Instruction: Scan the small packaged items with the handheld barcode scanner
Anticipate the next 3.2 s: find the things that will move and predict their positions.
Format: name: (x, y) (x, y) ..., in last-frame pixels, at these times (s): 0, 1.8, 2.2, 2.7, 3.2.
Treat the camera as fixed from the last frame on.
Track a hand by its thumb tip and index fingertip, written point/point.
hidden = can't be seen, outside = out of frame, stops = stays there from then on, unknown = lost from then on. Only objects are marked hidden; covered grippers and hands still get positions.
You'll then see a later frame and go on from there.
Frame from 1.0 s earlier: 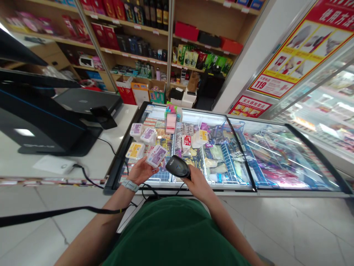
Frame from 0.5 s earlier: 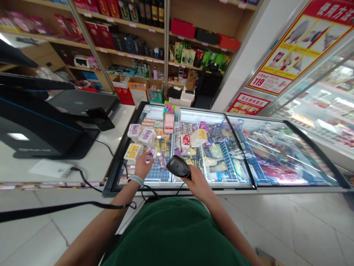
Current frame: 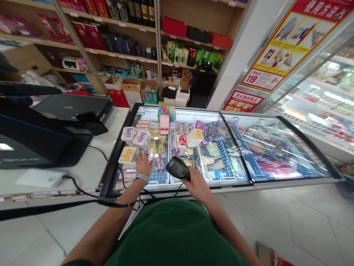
black handheld barcode scanner: (177, 168) (196, 166) (179, 166) stops
clear box with red label: (182, 140) (171, 145) (157, 152) (152, 155) (150, 156)
left hand: (152, 160)/(148, 154) (168, 145)/(171, 148) (149, 154)/(158, 152) (143, 158)/(154, 156) (147, 161)/(148, 158)
right hand: (183, 178)/(183, 173) (200, 176)/(200, 172) (184, 177)/(185, 173) stops

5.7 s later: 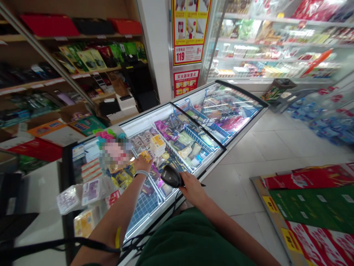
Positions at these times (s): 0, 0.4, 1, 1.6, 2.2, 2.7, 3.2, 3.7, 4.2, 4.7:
black handheld barcode scanner: (171, 176) (171, 176) (143, 202) (142, 207) (145, 204) (155, 191) (176, 175) (176, 175) (161, 180) (136, 212)
clear box with yellow label: hidden (135, 169) (115, 209) (111, 215) (112, 205) (108, 202) (111, 202) (111, 202) (111, 202) hidden
clear box with purple label: hidden (149, 156) (149, 156) (149, 156) (149, 156) (149, 156) (149, 156) (145, 159) (138, 177) (108, 212)
right hand: (181, 186)/(177, 176) (180, 186)/(178, 180) (155, 209)/(151, 202) (155, 214)/(149, 206) (158, 210)/(153, 203) (165, 199)/(161, 192) (183, 185)/(182, 180) (183, 184)/(182, 180) (169, 189)/(168, 183) (151, 216)/(146, 211)

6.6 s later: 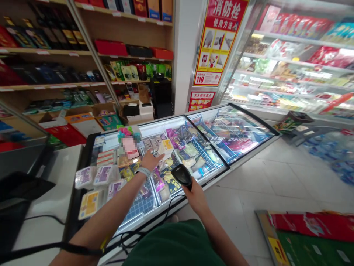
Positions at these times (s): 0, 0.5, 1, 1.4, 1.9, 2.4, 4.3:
black handheld barcode scanner: (182, 176) (190, 176) (181, 175) (154, 185) (139, 197) (143, 195) (183, 173)
clear box with yellow label: (166, 146) (167, 145) (150, 158) (130, 173) (114, 192) (106, 196) (115, 188)
left hand: (163, 155)/(152, 150) (170, 146)/(163, 144) unknown
right hand: (185, 186)/(185, 181) (192, 186)/(192, 182) (183, 184)/(184, 179) (161, 195)/(160, 189) (151, 206)/(148, 199) (153, 204)/(151, 197) (187, 183)/(187, 179)

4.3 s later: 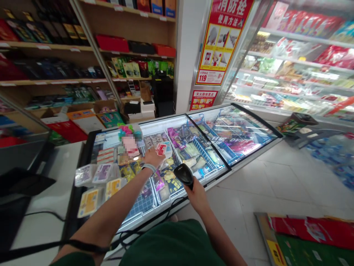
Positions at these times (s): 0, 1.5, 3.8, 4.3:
black handheld barcode scanner: (184, 174) (149, 191) (181, 176) (151, 188)
clear box with red label: (161, 149) (104, 195) (87, 202) (87, 202)
clear box with blue label: (168, 148) (168, 148) (158, 151) (131, 176)
left hand: (164, 155)/(156, 150) (109, 202)/(92, 199) (160, 158)/(152, 152) (130, 188)/(120, 179)
right hand: (187, 185)/(187, 180) (157, 199)/(155, 193) (184, 187)/(185, 181) (160, 197)/(158, 192)

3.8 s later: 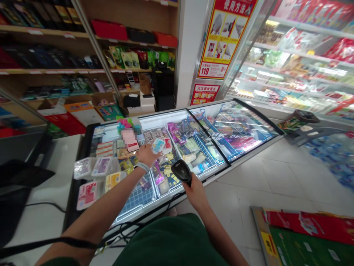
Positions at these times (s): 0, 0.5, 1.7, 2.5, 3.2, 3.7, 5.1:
black handheld barcode scanner: (181, 171) (151, 183) (148, 182) (179, 171) (183, 171) (162, 174) (153, 180)
clear box with blue label: (158, 146) (129, 171) (108, 184) stops
clear box with red label: (167, 144) (167, 144) (167, 144) (167, 144) (165, 145) (139, 160) (81, 168)
left hand: (160, 152)/(152, 146) (130, 182)/(119, 173) (113, 190)/(93, 186) (164, 149)/(153, 142) (164, 147)/(159, 145) (137, 171)/(129, 161) (88, 172)/(75, 176)
right hand: (185, 182)/(185, 177) (160, 191)/(158, 186) (157, 189)/(155, 185) (183, 181)/(183, 176) (186, 182)/(187, 178) (168, 185)/(168, 180) (160, 190)/(158, 184)

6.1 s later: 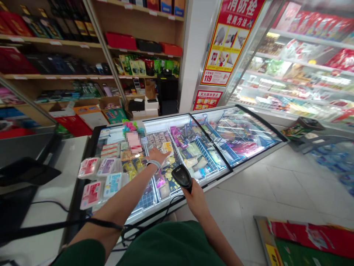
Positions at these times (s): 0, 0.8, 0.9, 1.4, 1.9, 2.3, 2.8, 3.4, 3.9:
black handheld barcode scanner: (182, 177) (184, 177) (180, 177) (149, 185) (144, 188) (147, 186) (150, 184) (166, 179) (188, 179)
clear box with yellow label: (167, 148) (166, 149) (161, 151) (125, 170) (120, 175) (103, 169) (102, 164) stops
left hand: (170, 152)/(156, 149) (167, 154)/(160, 150) (162, 158)/(156, 151) (125, 181)/(115, 169) (119, 187)/(109, 176) (109, 176)/(93, 171) (107, 170)/(96, 169) (143, 160)/(136, 153) (171, 151)/(162, 149)
right hand: (185, 187)/(186, 183) (187, 188)/(188, 184) (184, 188)/(185, 183) (158, 195)/(156, 188) (153, 198)/(151, 190) (155, 196)/(153, 189) (158, 194)/(156, 189) (171, 189)/(171, 184) (191, 191)/(192, 185)

